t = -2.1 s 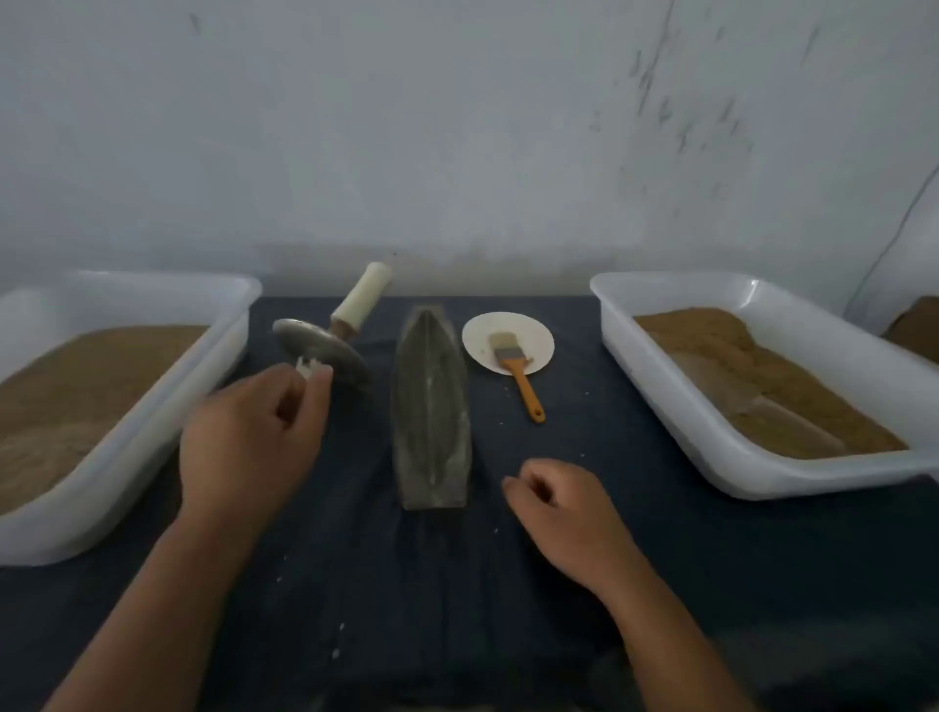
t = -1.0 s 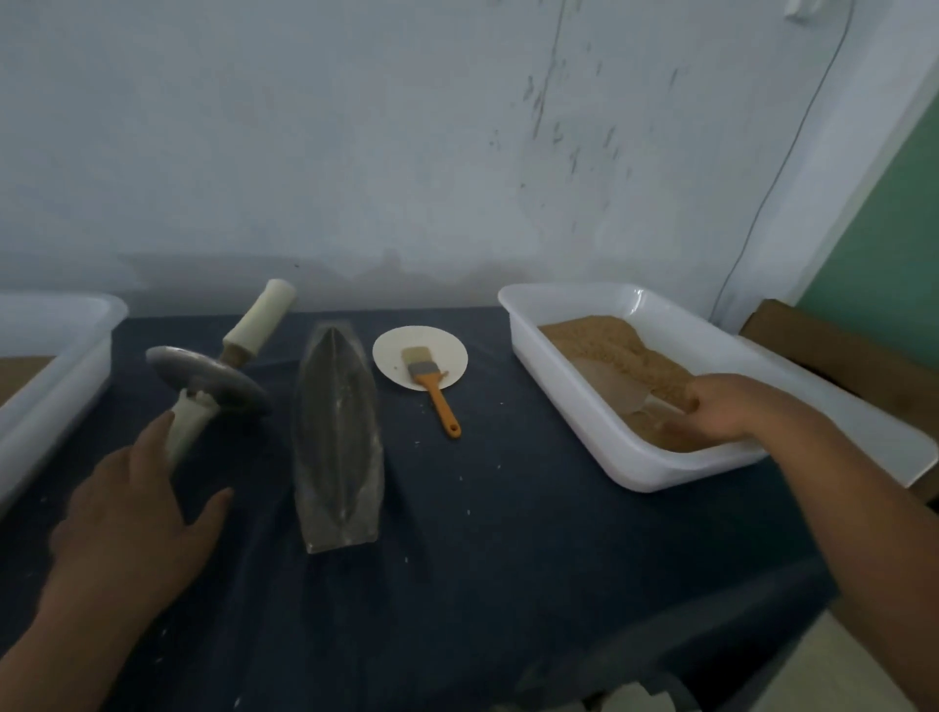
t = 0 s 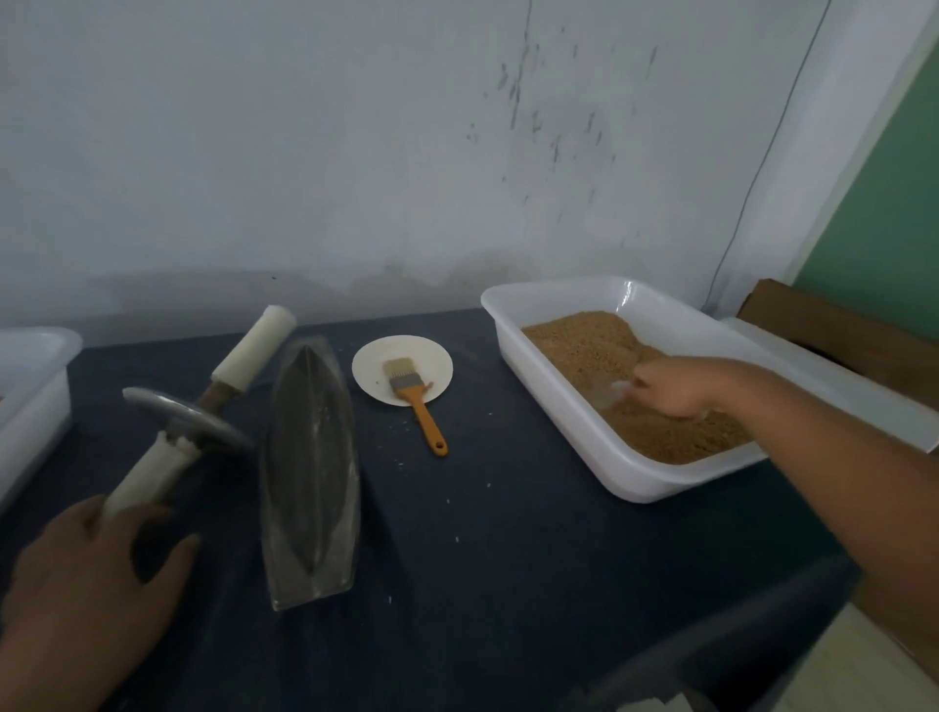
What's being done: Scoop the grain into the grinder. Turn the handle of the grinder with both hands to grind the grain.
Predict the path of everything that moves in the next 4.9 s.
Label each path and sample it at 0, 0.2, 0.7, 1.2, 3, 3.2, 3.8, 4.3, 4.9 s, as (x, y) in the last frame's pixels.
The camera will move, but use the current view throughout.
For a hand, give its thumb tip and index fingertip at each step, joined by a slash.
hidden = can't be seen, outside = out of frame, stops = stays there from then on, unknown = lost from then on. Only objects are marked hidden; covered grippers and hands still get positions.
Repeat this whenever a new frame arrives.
clear plastic scoop: (609, 393) (583, 368) (603, 339) (607, 326) (347, 444) (504, 330) (625, 392) stops
metal grinding wheel with white handles: (191, 420) (191, 420) (191, 420) (191, 420) (191, 420) (191, 420) (189, 420) (159, 362) (314, 446)
left hand: (191, 537)/(164, 527) (195, 551)/(166, 525) (201, 539)/(173, 516) (208, 544)/(182, 512) (209, 530)/(184, 498) (209, 532)/(184, 502) (188, 499)/(141, 481) (114, 429)/(89, 411) (244, 471)/(223, 462)
right hand: (614, 390)/(645, 410) (577, 369)/(592, 392) (620, 361)/(637, 376) (627, 352)/(641, 364) (457, 422)/(455, 422) (539, 347)/(589, 364) (603, 359)/(653, 333) (306, 356)/(253, 262) (381, 452)/(394, 433)

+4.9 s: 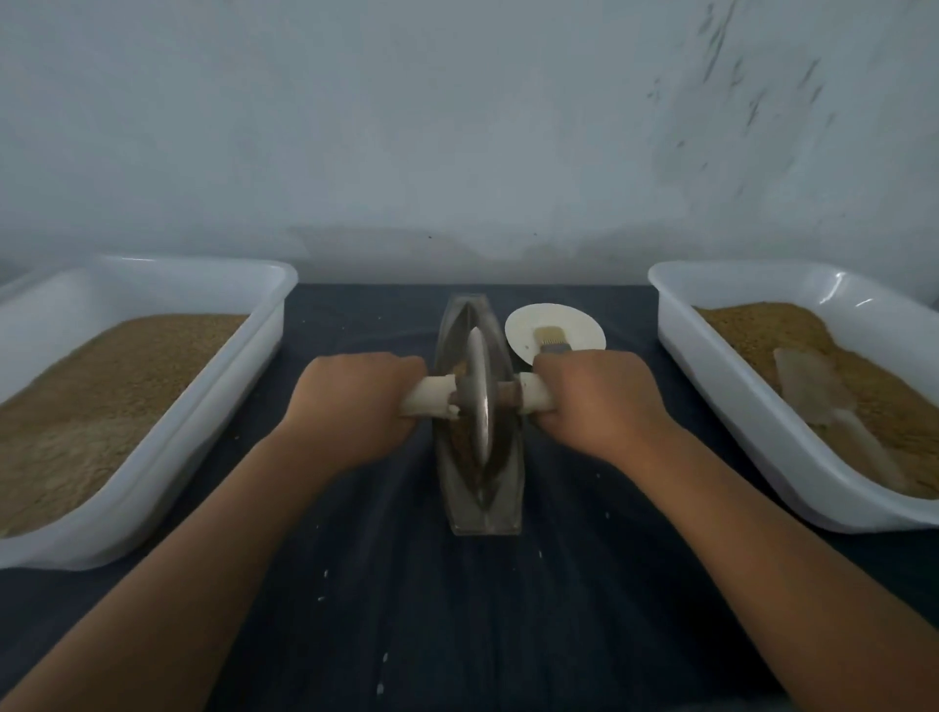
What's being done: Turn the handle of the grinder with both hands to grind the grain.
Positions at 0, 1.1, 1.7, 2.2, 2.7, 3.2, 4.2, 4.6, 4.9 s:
metal grinding wheel with white handles: (480, 396) (479, 353) (469, 355) (461, 401) (469, 390) (469, 357) (489, 423) (484, 361) (479, 416)
left hand: (417, 408)/(403, 396) (415, 357)/(398, 357) (409, 365)/(394, 366) (398, 427)/(379, 424) (418, 415)/(392, 416) (417, 371)/(393, 375) (400, 442)/(382, 439) (416, 372)/(398, 366) (398, 435)/(377, 430)
right hand: (536, 415)/(555, 398) (535, 357)/(539, 360) (523, 353)/(529, 346) (544, 403)/(556, 395) (546, 394)/(556, 389) (529, 360)/(542, 357) (556, 431)/(586, 430) (544, 367)/(557, 373) (562, 434)/(577, 423)

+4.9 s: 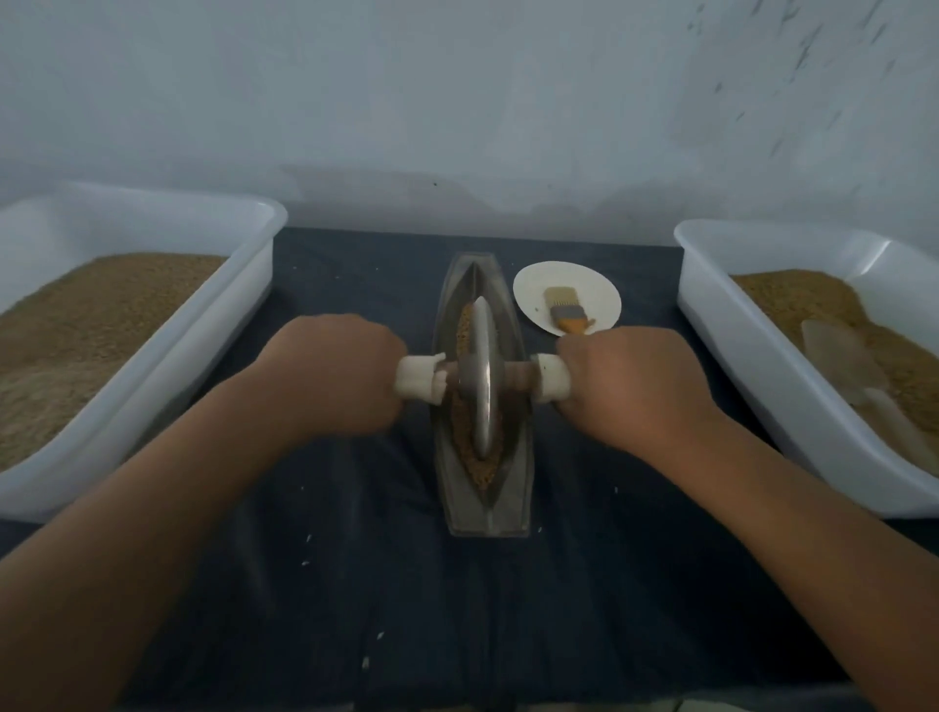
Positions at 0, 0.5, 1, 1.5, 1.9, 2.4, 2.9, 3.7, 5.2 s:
metal grinding wheel with white handles: (483, 377) (484, 350) (484, 302) (489, 339) (482, 362) (480, 307) (476, 353) (473, 309) (474, 323)
left hand: (394, 393)/(372, 387) (404, 367)/(387, 364) (417, 315)/(399, 310) (416, 352)/(394, 348) (411, 378)/(384, 374) (421, 322)/(397, 320) (407, 372)/(387, 370) (410, 324)/(386, 325) (405, 346)/(385, 342)
right hand: (571, 400)/(590, 389) (562, 355)/(581, 357) (543, 311)/(557, 317) (554, 350)/(569, 348) (550, 376)/(577, 378) (553, 317)/(561, 321) (555, 361)/(572, 357) (555, 326)/(565, 325) (561, 335)/(571, 333)

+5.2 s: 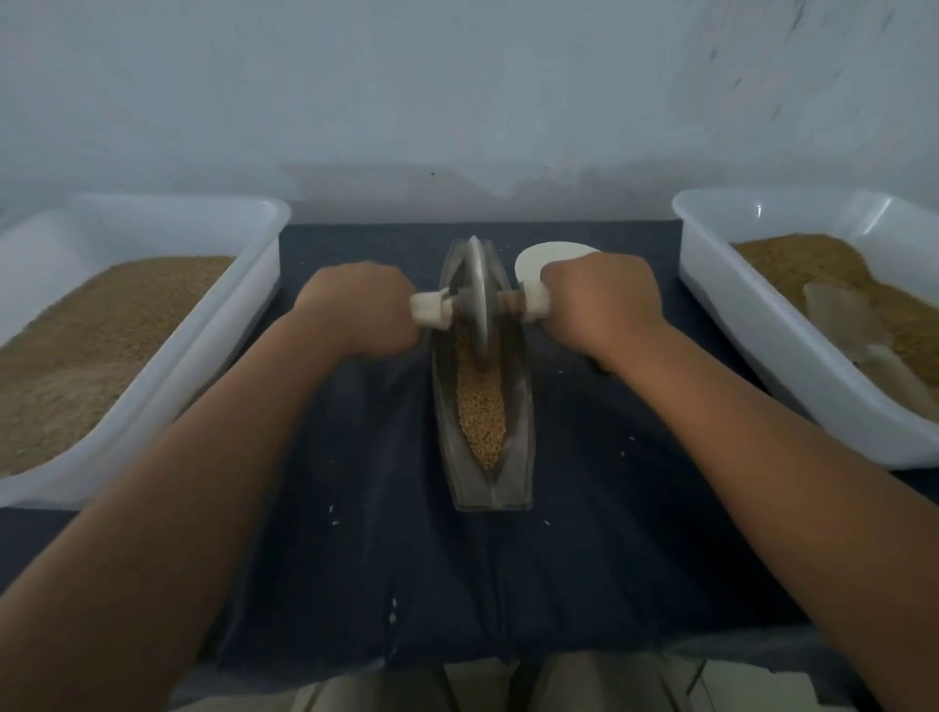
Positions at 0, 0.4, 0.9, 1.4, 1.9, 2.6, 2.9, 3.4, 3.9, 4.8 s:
metal grinding wheel with white handles: (477, 304) (481, 322) (487, 367) (479, 344) (468, 294) (476, 298) (482, 363) (481, 344) (477, 298) (486, 360)
left hand: (411, 330)/(392, 328) (412, 337)/(389, 336) (402, 390)/(382, 382) (407, 369)/(384, 364) (411, 316)/(391, 318) (415, 317)/(391, 316) (400, 392)/(379, 385) (402, 376)/(384, 369) (407, 315)/(388, 316) (397, 386)/(379, 380)
right hand: (563, 311)/(572, 308) (567, 335)/(579, 331) (574, 382)/(599, 376) (560, 354)/(578, 349) (554, 298)/(560, 297) (556, 305)/(569, 304) (568, 375)/(597, 372) (563, 352)/(582, 348) (562, 305)/(568, 304) (563, 371)/(583, 368)

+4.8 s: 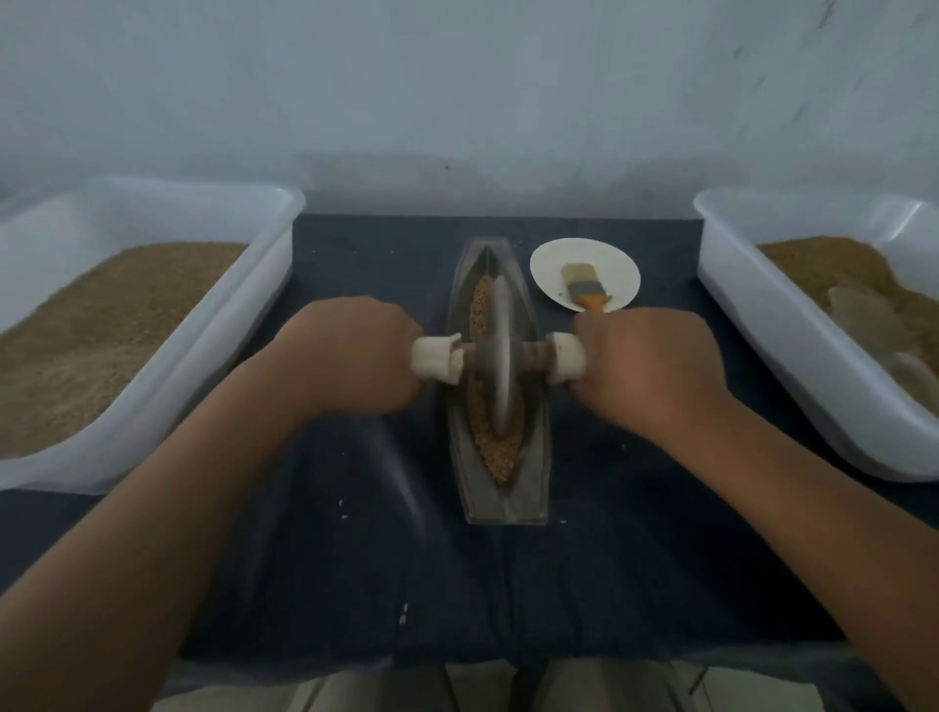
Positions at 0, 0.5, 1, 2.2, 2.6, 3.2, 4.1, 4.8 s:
metal grinding wheel with white handles: (502, 355) (494, 303) (495, 296) (495, 312) (508, 354) (494, 338) (493, 311) (489, 328)
left hand: (411, 378)/(393, 372) (423, 321)/(404, 321) (422, 313)/(405, 312) (421, 330)/(400, 327) (416, 362)/(394, 354) (416, 355)/(391, 353) (418, 331)/(397, 332) (417, 347)/(394, 346)
right hand: (580, 369)/(602, 366) (575, 310)/(587, 310) (577, 312)/(586, 309) (570, 323)/(585, 321) (575, 379)/(605, 379) (576, 353)/(596, 346) (575, 324)/(587, 321) (570, 338)/(586, 334)

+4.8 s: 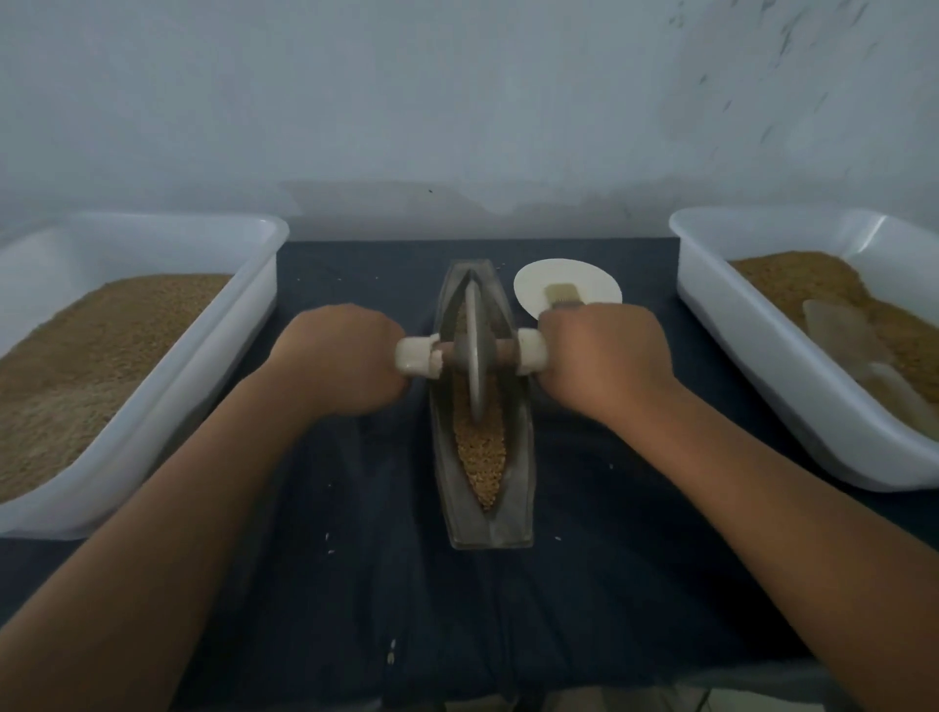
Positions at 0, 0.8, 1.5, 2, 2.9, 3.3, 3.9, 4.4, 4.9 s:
metal grinding wheel with white handles: (474, 352) (483, 387) (476, 383) (473, 347) (490, 378) (475, 356) (473, 344) (478, 316) (478, 324)
left hand: (403, 373)/(380, 373) (402, 403)/(373, 397) (397, 407)/(371, 399) (401, 382)/(380, 377) (405, 394)/(382, 385) (400, 381)/(374, 377) (403, 365)/(379, 365) (404, 339)/(385, 335) (409, 345)/(387, 343)
right hand: (554, 359)/(569, 356) (561, 397)/(589, 394) (563, 396)/(580, 389) (553, 348)/(569, 348) (564, 395)/(595, 392) (557, 361)/(573, 362) (558, 347)/(571, 347) (555, 324)/(558, 321) (554, 332)/(562, 331)

